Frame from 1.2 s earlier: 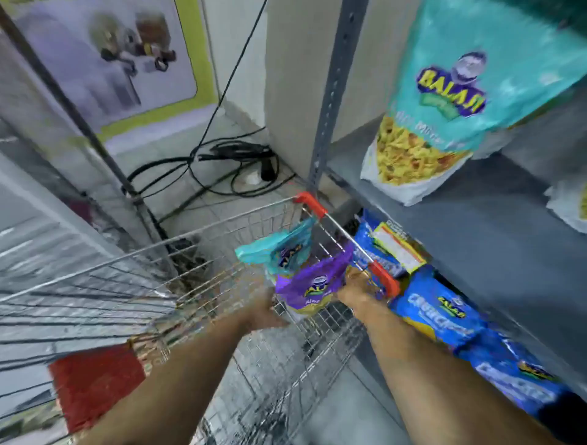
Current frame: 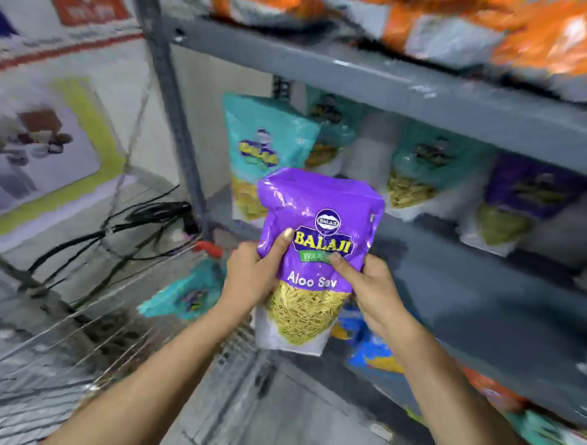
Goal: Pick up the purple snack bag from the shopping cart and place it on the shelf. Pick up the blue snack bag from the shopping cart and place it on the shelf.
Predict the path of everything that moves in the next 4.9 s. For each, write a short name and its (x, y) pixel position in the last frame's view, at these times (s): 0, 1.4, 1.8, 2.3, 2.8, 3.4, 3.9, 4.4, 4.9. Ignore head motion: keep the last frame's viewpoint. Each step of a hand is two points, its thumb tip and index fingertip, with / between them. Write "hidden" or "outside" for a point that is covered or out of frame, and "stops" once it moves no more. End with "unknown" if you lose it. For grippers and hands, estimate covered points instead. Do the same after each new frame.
purple Balaji Aloo Sev snack bag: (312, 261) (549, 289) stops
teal Balaji Khatta Mitha snack bag: (190, 295) (190, 295) (190, 295) (193, 301) (213, 268) (374, 196) (376, 201) (372, 206) (369, 207)
left hand: (289, 231)/(273, 267) (267, 275)/(270, 282) (175, 326)/(161, 342) (184, 307)/(181, 303) (193, 254)/(192, 248) (361, 175)/(352, 168) (294, 208)/(261, 194) (279, 224)/(230, 186) (279, 225)/(227, 187)
right hand: (328, 261)/(324, 252) (329, 275)/(335, 253) (206, 314)/(206, 300) (203, 300)/(210, 294) (229, 262)/(234, 254) (390, 194)/(395, 186) (359, 251)/(382, 218) (343, 259)/(372, 235) (339, 262)/(373, 238)

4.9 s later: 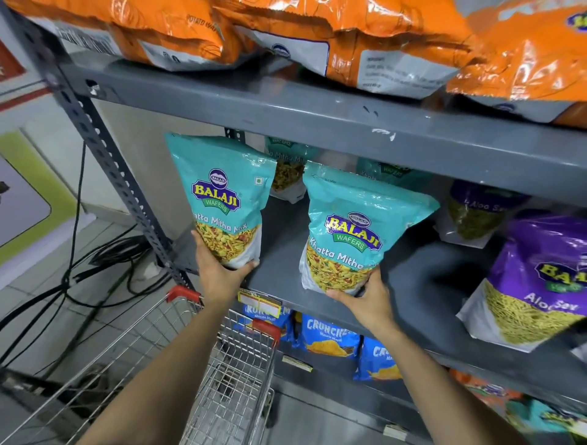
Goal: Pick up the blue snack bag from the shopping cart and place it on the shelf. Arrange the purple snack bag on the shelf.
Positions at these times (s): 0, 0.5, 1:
left hand: (258, 261)/(193, 231) (305, 282)/(303, 287) (538, 363)/(486, 292)
right hand: (327, 293)/(358, 259) (419, 312)/(430, 298) outside

